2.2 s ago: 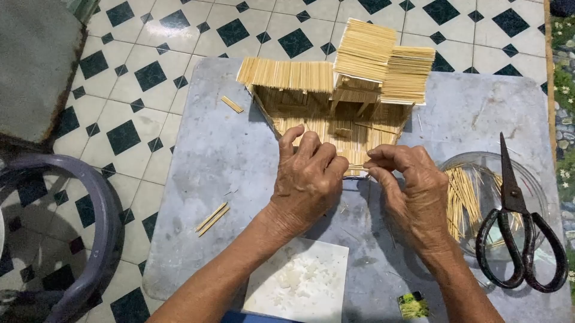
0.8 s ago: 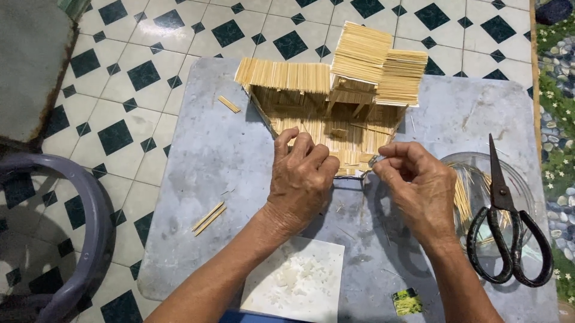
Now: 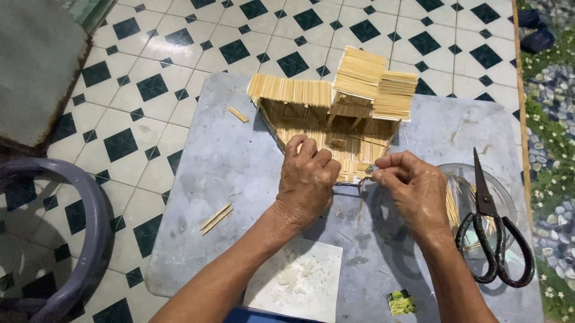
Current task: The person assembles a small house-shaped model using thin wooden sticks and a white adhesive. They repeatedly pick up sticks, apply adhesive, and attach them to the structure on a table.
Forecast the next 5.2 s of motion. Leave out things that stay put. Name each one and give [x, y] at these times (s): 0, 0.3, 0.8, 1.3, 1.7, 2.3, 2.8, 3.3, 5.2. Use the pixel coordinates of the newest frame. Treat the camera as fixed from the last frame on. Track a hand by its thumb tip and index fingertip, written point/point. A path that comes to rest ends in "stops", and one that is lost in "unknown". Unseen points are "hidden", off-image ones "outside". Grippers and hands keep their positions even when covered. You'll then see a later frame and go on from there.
left hand: [325, 171]/[331, 174] [321, 174]/[332, 173] [320, 175]/[331, 175] [320, 175]/[332, 173] [326, 176]/[329, 175] [325, 177]/[329, 175] [325, 175]/[329, 175] [325, 175]/[328, 175] [333, 312]/[334, 306]
right hand: [375, 176]/[378, 164] [374, 171]/[379, 157] [366, 175]/[365, 164] [365, 176]/[363, 165] [365, 177]/[362, 167] [365, 176]/[363, 167] [365, 176]/[365, 168] [366, 175]/[371, 165] unknown

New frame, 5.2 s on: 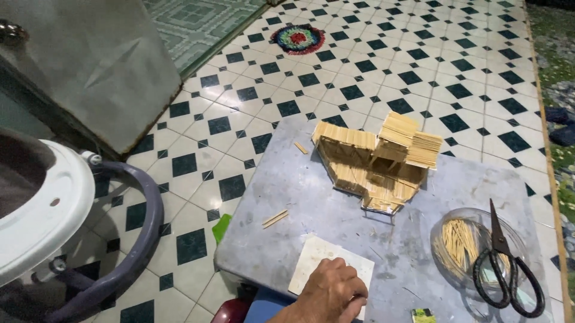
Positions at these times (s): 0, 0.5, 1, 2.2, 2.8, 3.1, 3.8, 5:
left hand: [364, 303]/[365, 298] [371, 308]/[373, 302] [342, 235]/[337, 216] [322, 149]/[321, 153] [317, 148]/[325, 152] [317, 137]/[323, 145] [328, 135]/[329, 143] [290, 144]/[295, 138]

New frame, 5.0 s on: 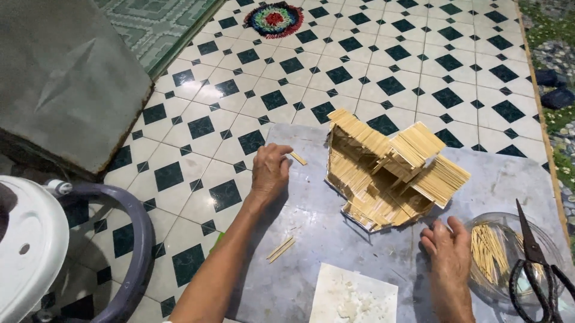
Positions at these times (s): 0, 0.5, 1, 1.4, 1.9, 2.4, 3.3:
small flat wooden strip: [297, 158] [300, 161] [301, 162] [301, 162] [301, 161] [302, 156] [337, 201]
left hand: [286, 160]/[292, 151] [295, 155]/[295, 156] [297, 157]/[298, 159] [297, 157]/[297, 158] [295, 158]/[297, 159] [295, 155]/[296, 158] [331, 202]/[332, 198]
right hand: [441, 221]/[450, 219] [435, 241]/[437, 234] [437, 244]/[438, 235] [436, 243]/[436, 234] [425, 242]/[429, 232] [408, 240]/[416, 229] [415, 247]/[405, 237]

